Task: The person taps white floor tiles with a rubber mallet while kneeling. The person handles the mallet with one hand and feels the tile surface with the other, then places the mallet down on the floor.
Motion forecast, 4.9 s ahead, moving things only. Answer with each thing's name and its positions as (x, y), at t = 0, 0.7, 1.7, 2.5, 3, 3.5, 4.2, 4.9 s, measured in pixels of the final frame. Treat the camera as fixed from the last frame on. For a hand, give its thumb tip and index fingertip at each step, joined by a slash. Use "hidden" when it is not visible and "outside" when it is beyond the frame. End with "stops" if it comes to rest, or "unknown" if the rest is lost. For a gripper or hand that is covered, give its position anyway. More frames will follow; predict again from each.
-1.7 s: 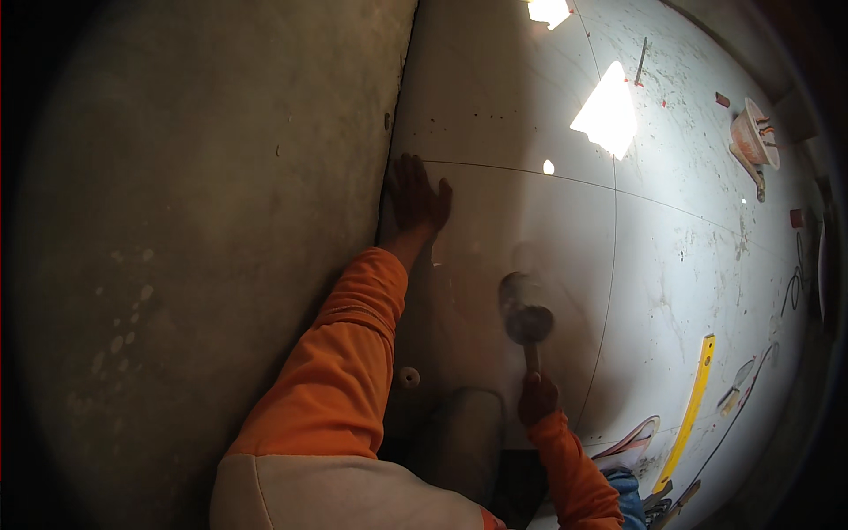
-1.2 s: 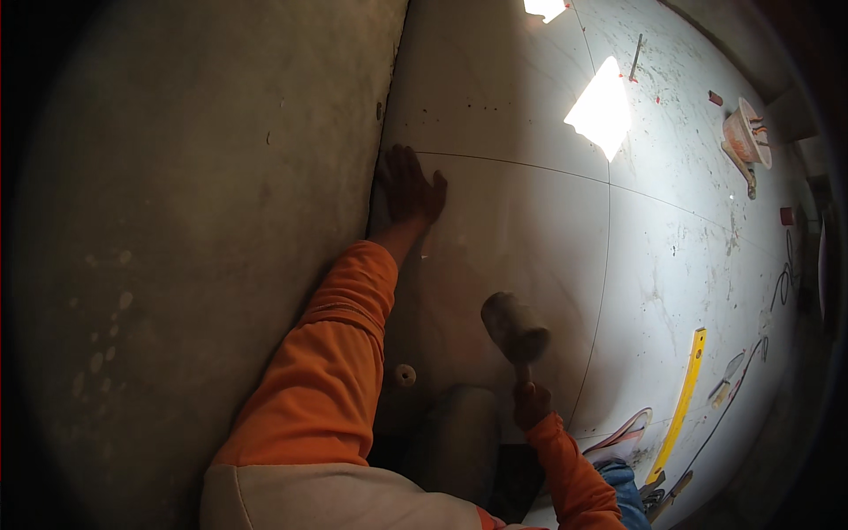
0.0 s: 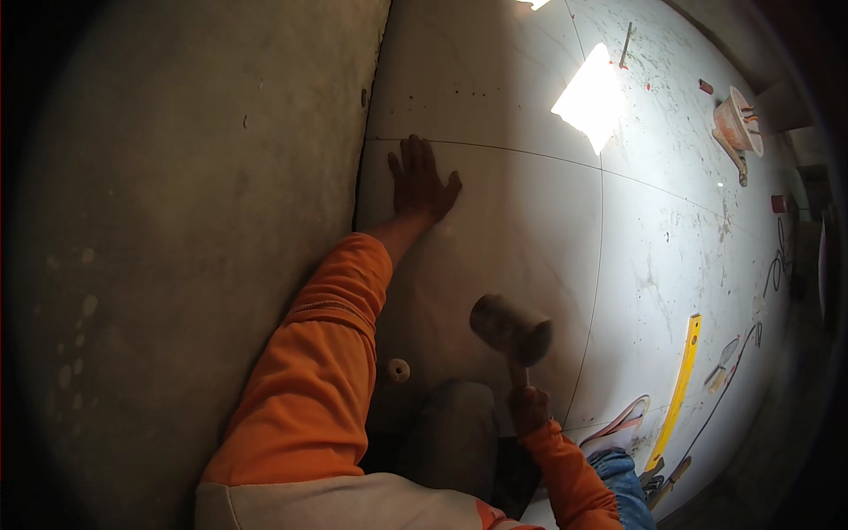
rubber mallet with wooden handle: (511, 335) (514, 315) (546, 336) (563, 371) (531, 366) (471, 357) (499, 341) (457, 340)
left hand: (453, 174)/(421, 139) (452, 172)/(423, 139) (474, 191)/(469, 150) (523, 197)/(523, 158) (559, 201)/(559, 160) (597, 238)/(601, 200) (546, 430)/(558, 401) (407, 237)/(401, 204)
right hand: (509, 388)/(506, 392) (525, 377)/(525, 382) (533, 397)/(530, 413) (514, 393)/(505, 407) (521, 403)/(516, 400) (483, 413)/(486, 417) stops

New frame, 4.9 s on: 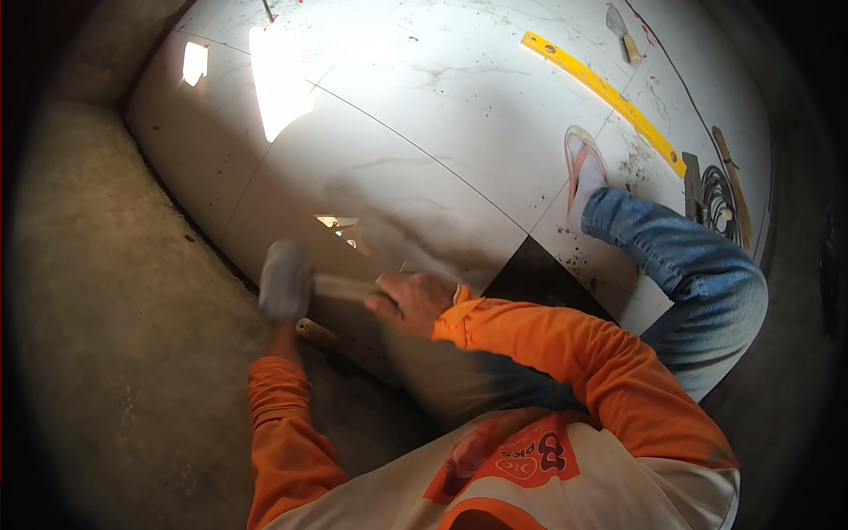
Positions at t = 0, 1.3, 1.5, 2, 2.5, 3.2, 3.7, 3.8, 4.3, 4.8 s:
rubber mallet with wooden handle: (293, 282) (446, 206) (389, 194) (291, 246) (294, 195) (282, 219) (238, 221) (304, 158) (363, 195) (296, 240)
left hand: (290, 258)/(268, 249) (301, 300)/(327, 300) (352, 287)/(365, 291) (370, 284)/(371, 287) (368, 294)/(368, 294) (364, 295)/(367, 298) (367, 296)/(370, 300) (366, 296)/(369, 300) (289, 283)/(298, 277) (277, 260)/(265, 281)
right hand: (377, 303)/(395, 294) (477, 244)/(489, 261) (433, 234)/(448, 243) (350, 246)/(371, 234) (353, 240)/(380, 235) (322, 228)/(345, 215) (308, 215)/(335, 213) (324, 197)/(351, 203) (397, 232)/(422, 240) (356, 262)/(387, 258)

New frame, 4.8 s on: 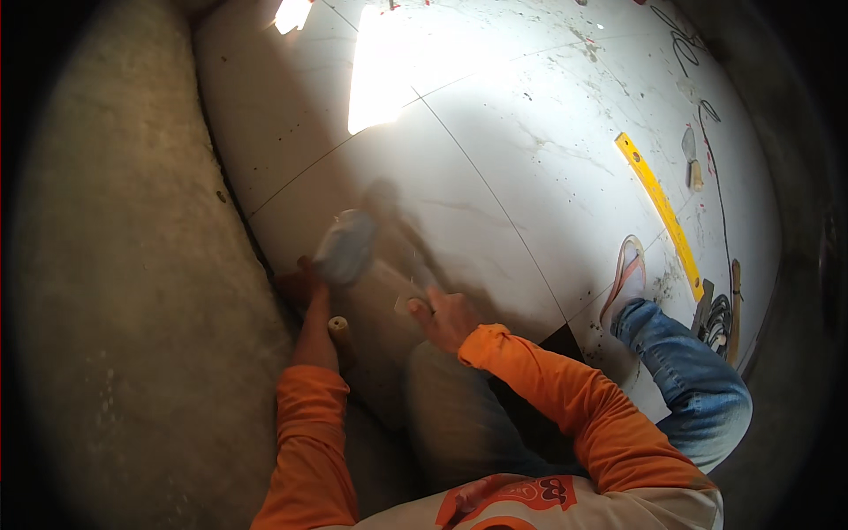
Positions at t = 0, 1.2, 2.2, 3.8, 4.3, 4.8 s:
rubber mallet with wooden handle: (352, 250) (411, 262) (589, 176) (604, 193) (615, 203) (459, 228)
left hand: (306, 256)/(283, 271) (287, 257)/(277, 271) (361, 181)/(332, 167) (339, 174)/(304, 168) (294, 208)/(262, 217) (331, 223)/(308, 193)
right hand: (414, 299)/(437, 302) (472, 309)/(490, 320) (584, 221)/(599, 223) (591, 226)/(608, 223) (598, 239)/(613, 254) (481, 276)/(491, 276)

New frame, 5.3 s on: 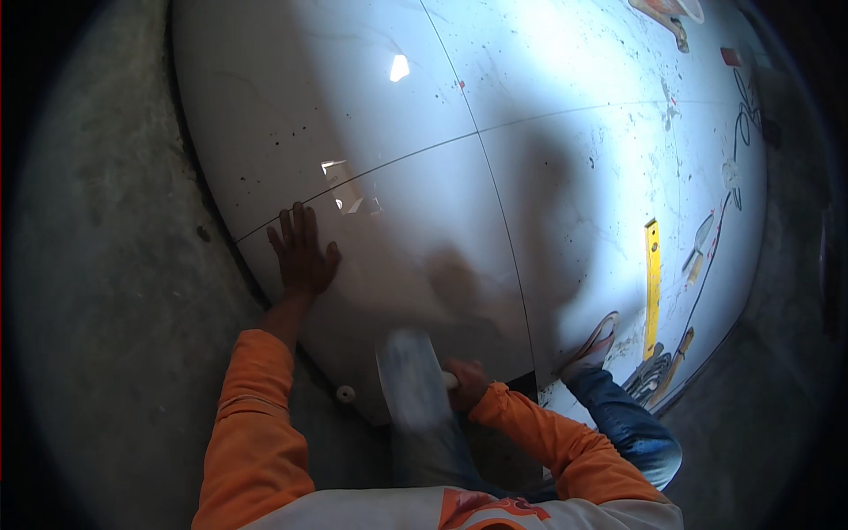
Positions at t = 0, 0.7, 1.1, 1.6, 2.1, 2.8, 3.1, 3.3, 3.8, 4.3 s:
rubber mallet with wooden handle: (416, 380) (398, 295) (443, 374) (423, 374) (406, 313) (398, 276) (408, 257) (382, 285) (403, 345) (420, 343)
left hand: (332, 245)/(307, 209) (329, 227)/(304, 194) unknown
right hand: (436, 366)/(445, 355) (464, 313)/(472, 311) (462, 315)/(473, 318) (450, 333)/(456, 330) (450, 331)/(455, 327) (441, 328)/(452, 325) (451, 306)/(460, 305) (433, 341)/(450, 328) (436, 359)/(440, 342) (441, 343)/(453, 334)

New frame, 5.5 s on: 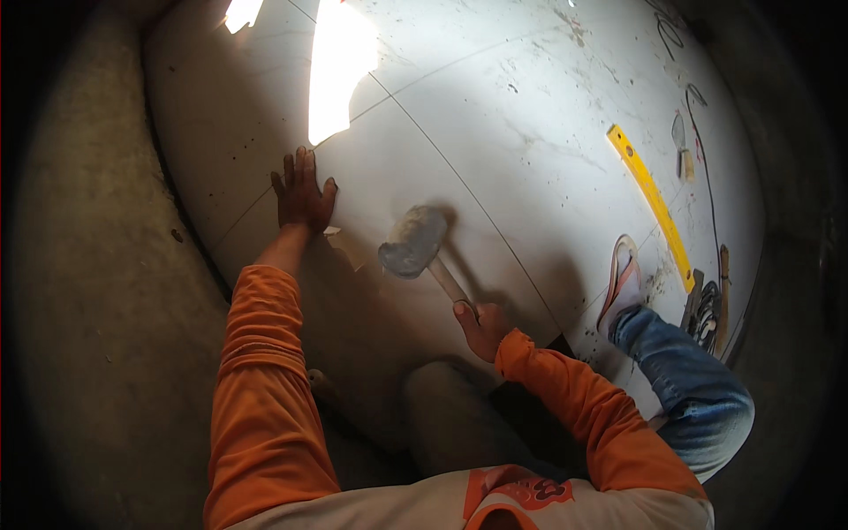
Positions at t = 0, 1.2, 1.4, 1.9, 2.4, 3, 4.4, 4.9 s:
rubber mallet with wooden handle: (416, 246) (406, 288) (405, 296) (395, 295) stops
left hand: (329, 182)/(307, 152) (441, 166)/(418, 135) (458, 195)/(439, 158) (415, 113)/(381, 91) (527, 307)/(514, 274) (533, 372)/(549, 345) (536, 362)/(554, 337) (540, 358)/(555, 333)
right hand: (456, 323)/(475, 331) (445, 329)/(454, 326) (443, 338)/(451, 335) (441, 337)/(455, 334) (420, 351)/(431, 350) (414, 354)/(424, 352) (416, 357)/(429, 354) (419, 358)/(432, 356)

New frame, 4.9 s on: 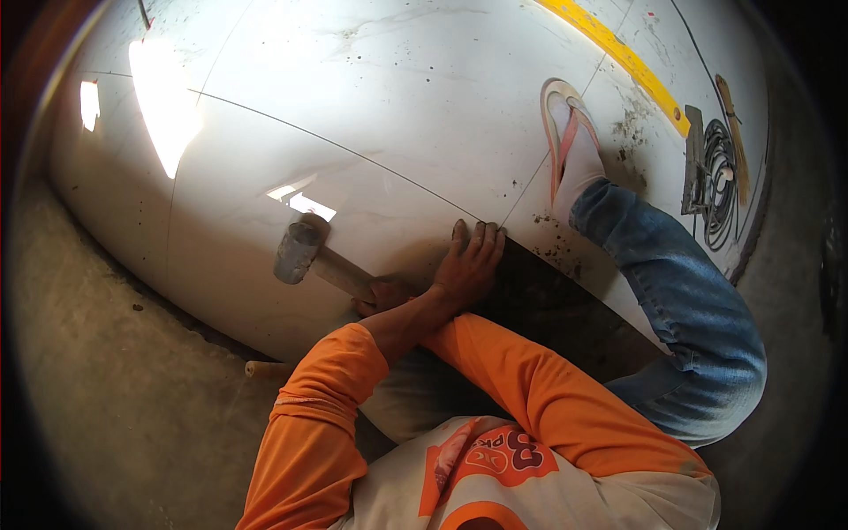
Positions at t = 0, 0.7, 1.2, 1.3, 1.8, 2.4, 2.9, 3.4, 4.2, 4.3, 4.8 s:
rubber mallet with wooden handle: (306, 252) (314, 250) (326, 245) (326, 245) (327, 250) (323, 249) (306, 353) (298, 272) (296, 258) (297, 322) (284, 302)
left hand: (489, 265)/(497, 231) (498, 255)/(503, 218) (309, 124)/(270, 107) unknown
right hand: (355, 306)/(373, 296) (362, 300)/(378, 291) (369, 300)/(382, 289) (369, 301)/(384, 290) (372, 302)/(384, 294) (374, 296)/(386, 279) (378, 314)/(397, 284) (365, 308)/(397, 288) (365, 307)/(397, 294) (357, 312)/(386, 297) (362, 312)/(396, 295)

